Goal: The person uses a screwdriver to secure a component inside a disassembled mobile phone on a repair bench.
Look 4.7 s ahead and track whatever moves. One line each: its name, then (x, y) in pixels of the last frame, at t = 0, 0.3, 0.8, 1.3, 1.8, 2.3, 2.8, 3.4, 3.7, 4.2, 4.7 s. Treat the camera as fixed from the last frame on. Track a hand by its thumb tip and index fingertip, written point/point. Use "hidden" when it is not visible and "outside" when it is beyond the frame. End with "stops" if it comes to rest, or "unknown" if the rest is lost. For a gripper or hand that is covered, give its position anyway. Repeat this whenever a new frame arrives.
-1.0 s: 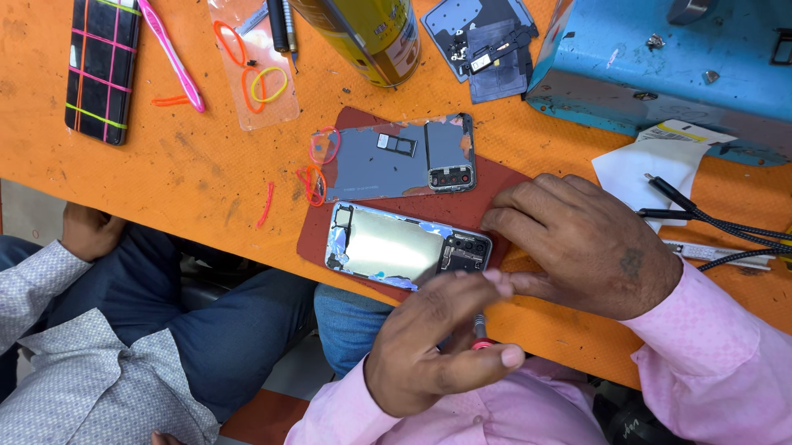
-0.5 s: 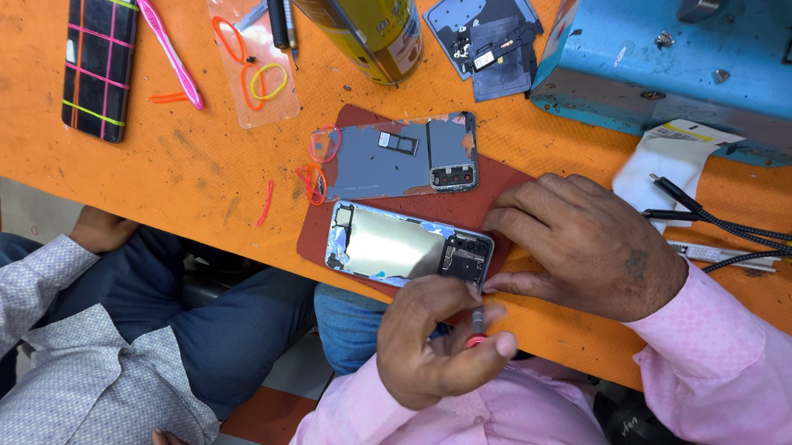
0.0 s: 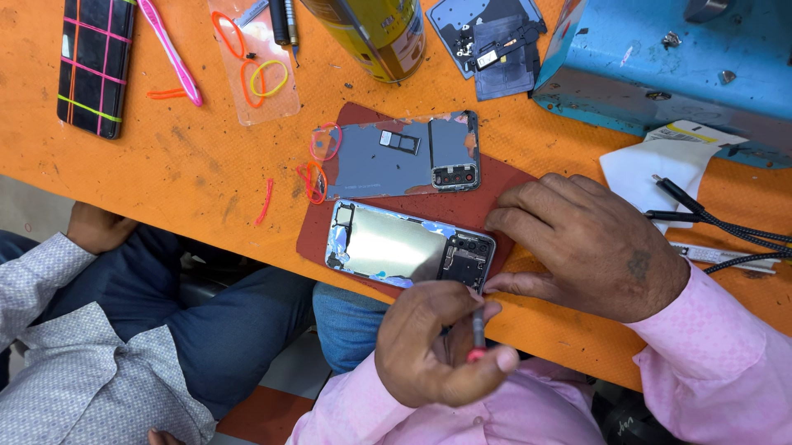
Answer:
silver screwdriver with red cap: (478, 331) (486, 341) (442, 299) (256, 218) (276, 244) (307, 259) (326, 171) (315, 193) (278, 240) (264, 245) (282, 243)
opened phone with exposed silver interior: (410, 248) (410, 248) (410, 248) (410, 248) (412, 250) (438, 254) (444, 255) (445, 255) (441, 256) (447, 252) (447, 252)
left hand: (504, 313)/(523, 354) (504, 339)/(534, 376) (457, 301)/(455, 293) (322, 216)/(200, 202) (327, 243)/(221, 217) (357, 264)/(256, 228) (375, 181)/(270, 151) (364, 198)/(254, 175) (332, 237)/(218, 221) (313, 242)/(203, 228) (326, 245)/(226, 225)
right hand: (497, 294)/(493, 223) (497, 298)/(493, 225) (495, 295)/(495, 223) (495, 298)/(494, 222) (476, 325)/(474, 221) (490, 313)/(469, 216) (477, 319)/(473, 218) (477, 317)/(472, 218) (472, 310)/(472, 220) (373, 359)/(379, 277) (350, 377)/(341, 295)

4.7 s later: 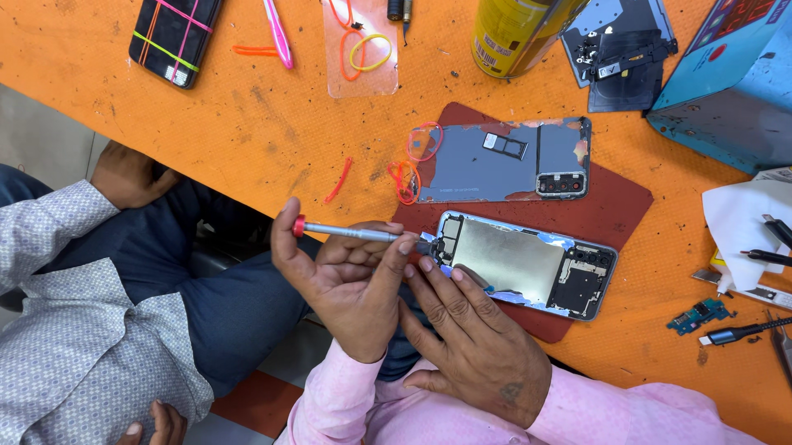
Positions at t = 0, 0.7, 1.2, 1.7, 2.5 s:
silver screwdriver with red cap: (355, 232) (369, 226) (367, 225) (369, 228) (441, 263)
left hand: (401, 241)/(297, 205) (414, 236)/(317, 197) (412, 235)/(317, 195) (414, 237)/(317, 199) (453, 275)/(449, 270)
right hand: (403, 383)/(403, 295) (409, 376)/(406, 295) (411, 374)/(405, 295) (412, 373)/(406, 293) (415, 367)/(410, 308)

